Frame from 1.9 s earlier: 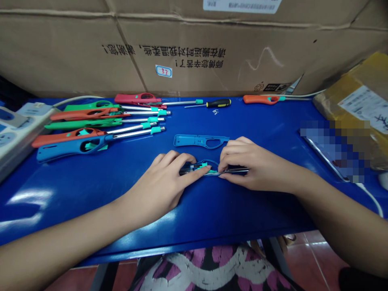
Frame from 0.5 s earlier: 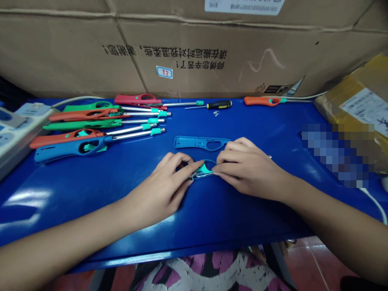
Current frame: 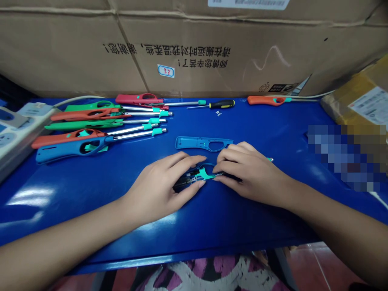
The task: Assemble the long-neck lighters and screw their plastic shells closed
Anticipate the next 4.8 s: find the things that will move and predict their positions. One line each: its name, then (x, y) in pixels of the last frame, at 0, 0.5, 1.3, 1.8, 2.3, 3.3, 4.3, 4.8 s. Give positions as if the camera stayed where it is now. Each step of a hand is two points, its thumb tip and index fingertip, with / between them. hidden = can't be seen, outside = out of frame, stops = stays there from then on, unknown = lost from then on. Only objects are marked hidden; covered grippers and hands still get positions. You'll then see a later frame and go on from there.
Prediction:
left hand: (199, 182)/(207, 160) (200, 178)/(206, 171) (200, 177)/(205, 172) (199, 176)/(206, 170) stops
right hand: (216, 177)/(215, 176) (218, 176)/(219, 178) (215, 175)/(211, 175) (215, 174)/(213, 176) (217, 178)/(215, 179) (216, 180)/(215, 181) (213, 181)/(208, 168) (223, 171)/(225, 171)

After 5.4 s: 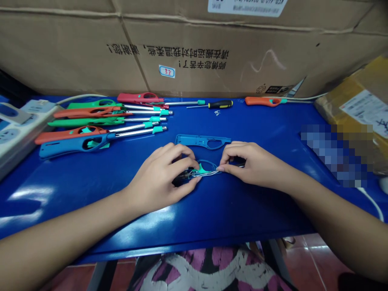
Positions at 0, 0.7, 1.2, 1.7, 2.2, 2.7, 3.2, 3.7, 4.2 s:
blue long-neck lighter: (207, 170) (205, 168) (204, 168) (204, 168) (202, 167) (198, 169) (201, 169) (204, 169) (208, 169)
left hand: (198, 176)/(199, 170) (196, 173)/(199, 173) (195, 172)/(199, 169) (192, 171)/(199, 166) (186, 180)/(193, 173) (175, 182)/(186, 177) (170, 180)/(181, 178) (182, 182)/(184, 174) (195, 187)/(205, 178)
right hand: (219, 167)/(224, 170) (211, 173)/(216, 172) (215, 170)/(214, 171) (215, 168)/(212, 169) (212, 172)/(207, 173) (209, 183)/(199, 175) (210, 189)/(197, 179) (223, 165)/(218, 165) (218, 171)/(219, 171)

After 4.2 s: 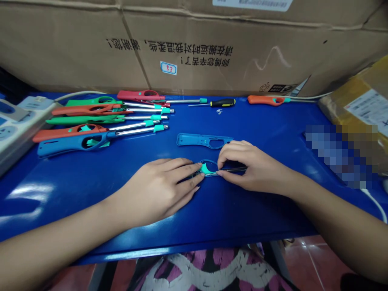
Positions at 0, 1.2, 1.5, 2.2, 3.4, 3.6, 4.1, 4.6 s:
left hand: (197, 188)/(207, 178) (184, 174)/(191, 169) (180, 173)/(198, 170) (176, 174)/(200, 175) (172, 168)/(190, 161) (173, 174)/(188, 167) (169, 174)/(186, 175) (178, 150)/(187, 132)
right hand: (220, 171)/(222, 172) (223, 170)/(220, 170) (223, 170)/(220, 171) (222, 170)/(220, 171) (222, 170)/(220, 171) (222, 171)/(220, 171) (222, 171)/(220, 171) (229, 145)/(225, 137)

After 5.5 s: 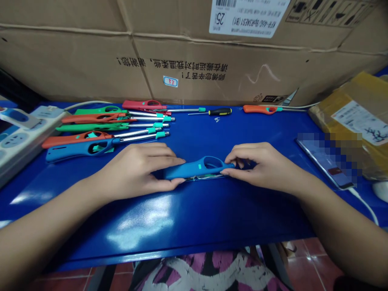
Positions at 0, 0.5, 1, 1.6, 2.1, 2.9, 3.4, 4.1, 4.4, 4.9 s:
left hand: (181, 180)/(186, 165) (182, 184)/(186, 172) (181, 181)/(187, 170) (182, 182)/(186, 171) (182, 183)/(184, 171) (186, 175)/(188, 167) (188, 178)/(189, 175) (191, 158)/(200, 162) (193, 184)/(202, 170) (198, 185)/(206, 177)
right hand: (224, 172)/(226, 168) (223, 177)/(226, 174) (222, 177)/(228, 175) (223, 177)/(228, 175) (223, 176)/(228, 176) (224, 170)/(225, 166) (221, 173)/(221, 168) (215, 182)/(204, 162) (216, 179)/(206, 165) (213, 181)/(208, 176)

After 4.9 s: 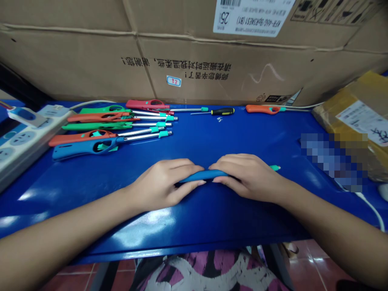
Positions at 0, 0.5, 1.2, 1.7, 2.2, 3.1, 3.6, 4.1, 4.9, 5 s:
blue long-neck lighter: (209, 175) (213, 163) (213, 174) (214, 176) (219, 176) (217, 171) (226, 174) (226, 174) (228, 176) (229, 176)
blue plastic shell half: (202, 174) (204, 163) (208, 173) (209, 175) (211, 175) (206, 169) (213, 173) (213, 173) (215, 174) (216, 174)
black and yellow screwdriver: (215, 112) (215, 112) (215, 112) (215, 112) (215, 112) (215, 112) (217, 110) (234, 114) (226, 111) (227, 111)
left hand: (202, 184)/(210, 176) (192, 166)/(194, 166) (204, 169)/(196, 180) (205, 170)/(198, 180) (202, 170)/(195, 179) (199, 170)/(201, 165) (198, 174)/(205, 167) (199, 178)/(204, 167) (203, 180)/(207, 169) (203, 181)/(207, 169)
right hand: (216, 180)/(211, 175) (225, 167)/(229, 170) (216, 172)/(216, 174) (216, 176)/(216, 182) (228, 181)/(236, 188) (218, 151)/(215, 148) (229, 114)/(217, 109) (232, 120)/(232, 116) (219, 117)/(219, 111) (220, 117)/(220, 111)

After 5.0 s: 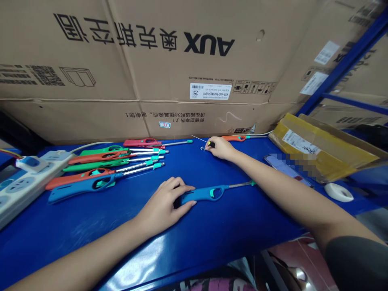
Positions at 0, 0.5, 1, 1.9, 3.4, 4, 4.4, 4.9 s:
black and yellow screwdriver: (208, 142) (215, 163) (207, 178) (206, 156) (213, 163) (208, 165) (207, 166) (205, 168)
small silver screw: (205, 149) (193, 174) (192, 185) (182, 179) (186, 183) (184, 184) stops
left hand: (195, 202)/(197, 191) (191, 184)/(195, 179) (193, 185)/(191, 182) (185, 179)/(180, 173) (187, 187)/(182, 182) (185, 187)/(183, 184) stops
right hand: (203, 148)/(203, 143) (195, 171)/(199, 173) (193, 185)/(195, 187) (209, 173)/(209, 160) (220, 146)/(222, 152) (214, 153)/(217, 155) (211, 156)/(214, 157) (208, 158)/(213, 160)

